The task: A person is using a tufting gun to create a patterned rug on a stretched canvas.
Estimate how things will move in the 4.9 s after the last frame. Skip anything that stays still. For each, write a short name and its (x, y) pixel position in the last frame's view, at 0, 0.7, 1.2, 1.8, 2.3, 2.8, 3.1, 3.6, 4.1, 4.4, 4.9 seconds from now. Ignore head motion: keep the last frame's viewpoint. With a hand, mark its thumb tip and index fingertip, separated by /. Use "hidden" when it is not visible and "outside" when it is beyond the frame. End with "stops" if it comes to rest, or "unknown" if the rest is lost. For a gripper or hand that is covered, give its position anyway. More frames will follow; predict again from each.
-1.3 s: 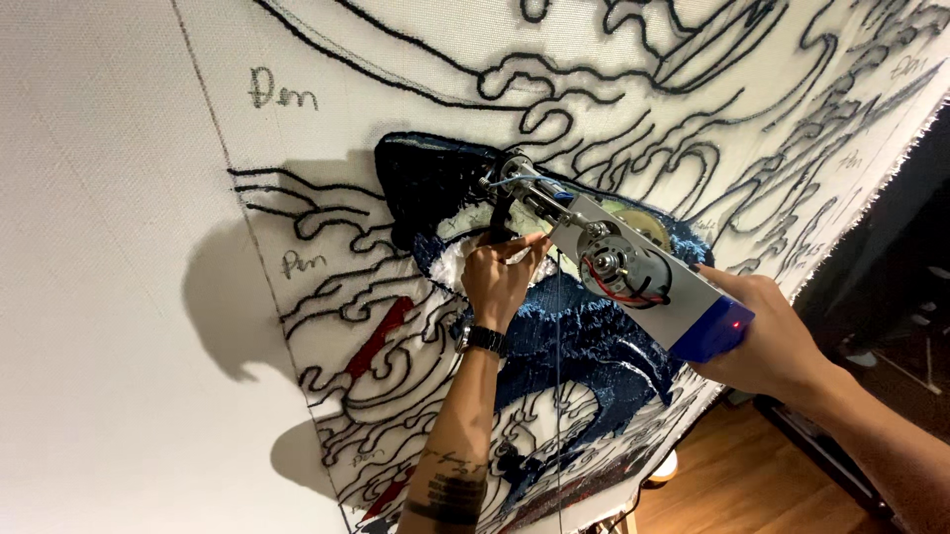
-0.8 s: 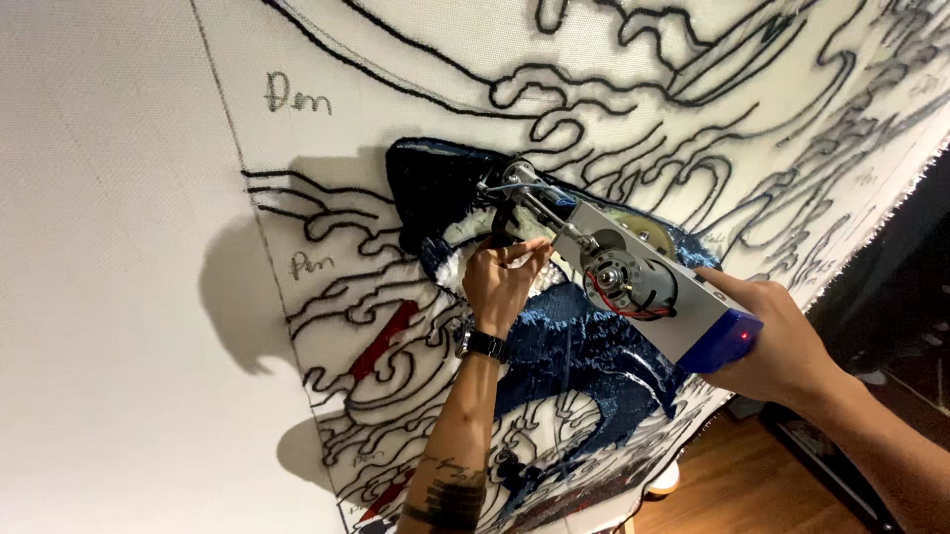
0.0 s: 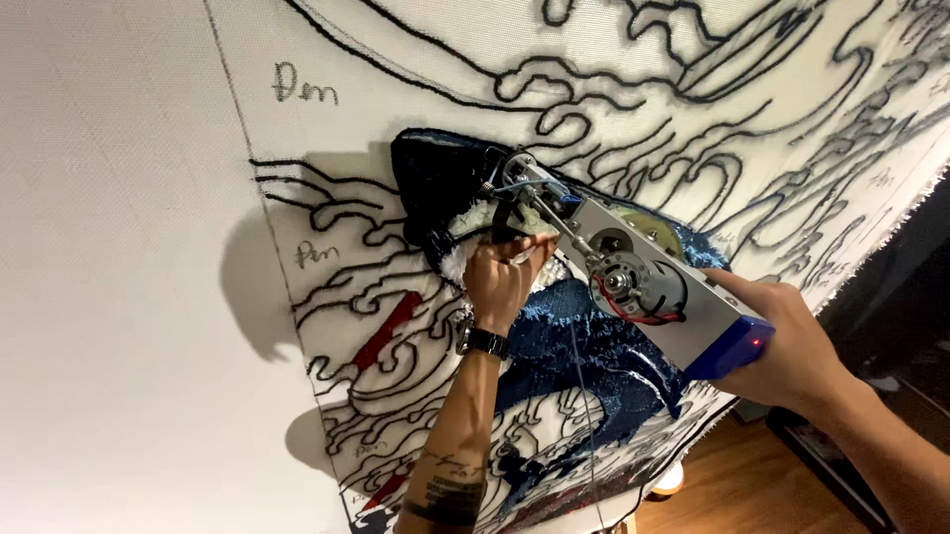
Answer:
white and blue tufting gun: (646, 282) (759, 345) (783, 370) (765, 340) (704, 259) (692, 245) (683, 236) (596, 275) (623, 251) (620, 246) (613, 246)
left hand: (528, 246)/(516, 243) (645, 302)/(637, 292) (658, 336)/(649, 321) (643, 333)/(628, 319) (600, 277)/(585, 275) (607, 270)/(577, 259) (602, 265)/(582, 250) (500, 243)/(510, 242) (540, 237)/(525, 222) (535, 236)/(518, 218) (526, 228)/(515, 216)
right hand: (701, 356)/(679, 289) (768, 439)/(760, 418) (781, 473)/(758, 425) (785, 451)/(743, 397) (741, 360)/(717, 313) (732, 344)/(707, 301) (728, 340)/(712, 303) (680, 349)/(649, 265) (673, 331)/(700, 322) (675, 326)/(712, 322) (679, 335)/(692, 318)

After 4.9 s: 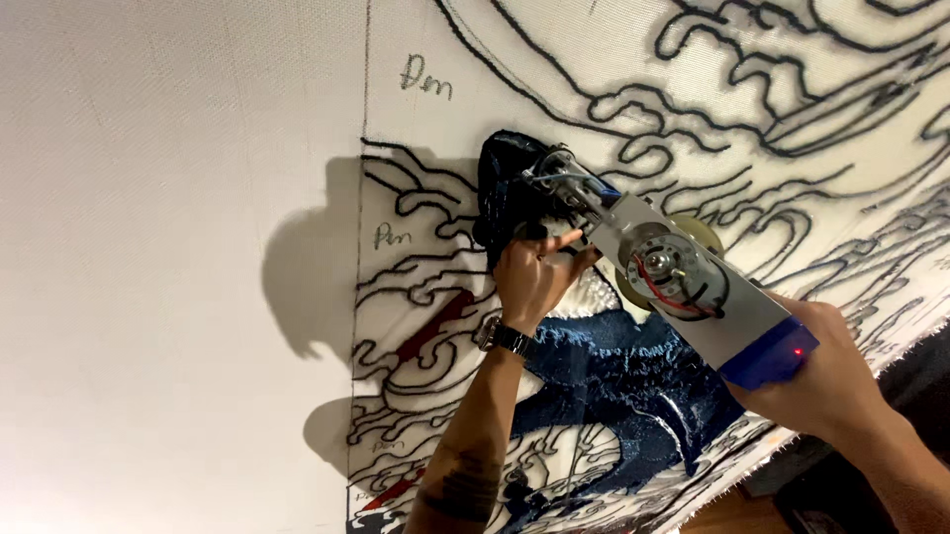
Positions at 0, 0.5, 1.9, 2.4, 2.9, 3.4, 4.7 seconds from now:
white and blue tufting gun: (675, 274) (675, 278) (627, 275) (627, 283) (608, 270) (594, 267) (737, 378)
left hand: (587, 245)/(575, 233) (595, 257)/(580, 232) (560, 242)/(552, 232) (552, 242)/(525, 232) (538, 235)/(517, 229) (528, 229)/(514, 221) (650, 350)/(615, 328)
right hand: (735, 374)/(751, 358) (755, 373)/(725, 304) (706, 386)/(687, 286) (676, 387)/(671, 349) (664, 380)/(658, 332) (667, 375)/(655, 334) (716, 467)/(699, 422)

